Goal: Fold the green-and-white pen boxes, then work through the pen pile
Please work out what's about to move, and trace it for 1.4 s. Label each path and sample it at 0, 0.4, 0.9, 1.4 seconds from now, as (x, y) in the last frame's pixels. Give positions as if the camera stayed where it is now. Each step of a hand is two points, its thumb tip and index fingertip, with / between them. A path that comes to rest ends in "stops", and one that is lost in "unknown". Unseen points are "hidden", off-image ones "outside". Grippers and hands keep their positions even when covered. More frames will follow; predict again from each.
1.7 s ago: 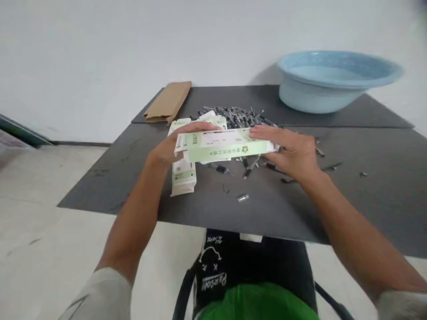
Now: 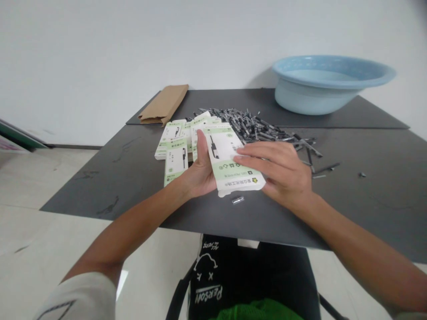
green-and-white pen box: (230, 158) (258, 133) (269, 155) (240, 154)
left hand: (200, 124)/(245, 142) (212, 128)/(230, 132) (225, 150)/(254, 156) (226, 154)/(244, 173)
right hand: (247, 172)/(235, 161) (265, 158)/(284, 133) (282, 132)/(278, 128) (271, 170)/(236, 133)

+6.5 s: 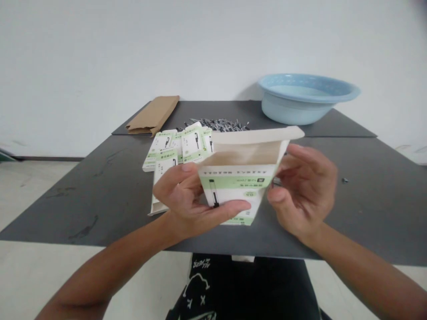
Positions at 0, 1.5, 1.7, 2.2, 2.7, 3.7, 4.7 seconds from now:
green-and-white pen box: (242, 180) (250, 188) (251, 192) (247, 199) (242, 206) (242, 207) (226, 192)
left hand: (250, 202)/(207, 170) (254, 209)/(244, 184) (254, 212)/(249, 186) (254, 213)/(241, 184) (253, 218)/(240, 174) (254, 220)/(250, 197) (221, 161)/(257, 198)
right hand: (261, 198)/(282, 154) (280, 192)/(275, 152) (266, 178)/(261, 172) (262, 186)/(247, 172) (263, 195)/(251, 171) (252, 196)/(243, 164) (255, 168)/(254, 131)

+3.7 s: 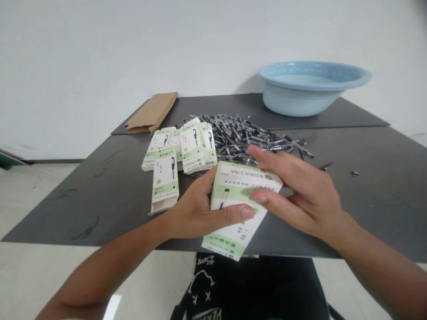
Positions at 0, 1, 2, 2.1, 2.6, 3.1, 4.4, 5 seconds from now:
green-and-white pen box: (240, 206) (222, 191) (215, 164) (210, 168) (106, 114) (124, 152) (114, 156) (114, 156)
green-and-white pen box: (165, 179) (165, 179) (165, 179) (165, 179) (165, 179) (165, 179) (275, 189) (275, 201)
left hand: (254, 219)/(250, 195) (217, 157)/(258, 196) (239, 186)/(218, 149) (241, 191)/(218, 152) (119, 113)/(107, 104) (125, 145)/(111, 135) (246, 180)/(263, 161) (262, 198)/(263, 170)
right hand: (252, 194)/(240, 159) (255, 163)/(254, 123) (231, 194)/(244, 188) (228, 200)/(240, 192) (224, 225)/(237, 198) (230, 208)/(238, 182) (260, 176)/(253, 152) (272, 188)/(258, 184)

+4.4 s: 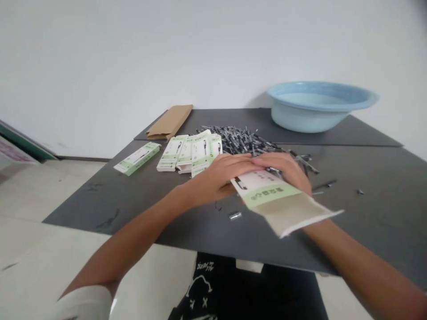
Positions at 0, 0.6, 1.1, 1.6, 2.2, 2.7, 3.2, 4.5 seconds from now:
green-and-white pen box: (274, 197) (273, 207) (276, 189) (259, 191) (250, 185) (235, 173) (303, 167) (243, 183)
left hand: (248, 188)/(264, 172) (262, 205)/(265, 181) (260, 224)/(270, 181) (262, 206)/(260, 184) (243, 186)/(246, 169) (228, 150)/(240, 154) (223, 143)/(226, 181) unknown
right hand: (260, 185)/(255, 164) (267, 194)/(258, 191) (283, 198)/(261, 187) unknown

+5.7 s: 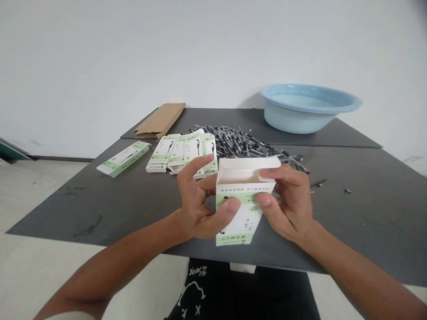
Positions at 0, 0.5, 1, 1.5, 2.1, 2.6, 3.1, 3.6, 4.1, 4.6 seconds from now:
green-and-white pen box: (243, 201) (245, 201) (245, 214) (241, 217) (239, 219) (239, 226) (236, 226) (232, 224) (234, 228) (227, 225)
left hand: (240, 209)/(215, 165) (244, 203)/(238, 181) (244, 202)/(243, 179) (247, 199)/(232, 173) (249, 199)/(230, 172) (251, 201)/(237, 174) (253, 208)/(245, 178) (254, 203)/(244, 175) (246, 190)/(276, 229) (238, 180)/(261, 237)
right hand: (253, 201)/(260, 178) (261, 197)/(278, 167) (263, 179)/(257, 164) (256, 183)/(249, 171) (259, 180)/(255, 169) (263, 188)/(257, 178) (254, 194)/(240, 169) (258, 191)/(239, 169) (256, 185)/(240, 170) (254, 199)/(237, 167)

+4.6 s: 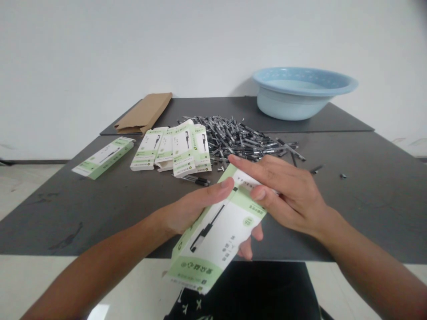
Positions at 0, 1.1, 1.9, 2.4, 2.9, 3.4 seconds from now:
green-and-white pen box: (218, 229) (222, 220) (226, 216) (224, 218) (226, 227) (223, 227)
left hand: (229, 175)/(258, 237) (231, 208)/(260, 213) (228, 199)/(259, 210) (226, 202)/(259, 227) (242, 216)/(259, 245) (242, 214)/(257, 246)
right hand: (249, 196)/(227, 160) (244, 207)/(239, 168) (254, 167)/(250, 158) (260, 180)/(255, 169) (247, 197)/(225, 166) (249, 190)/(228, 170)

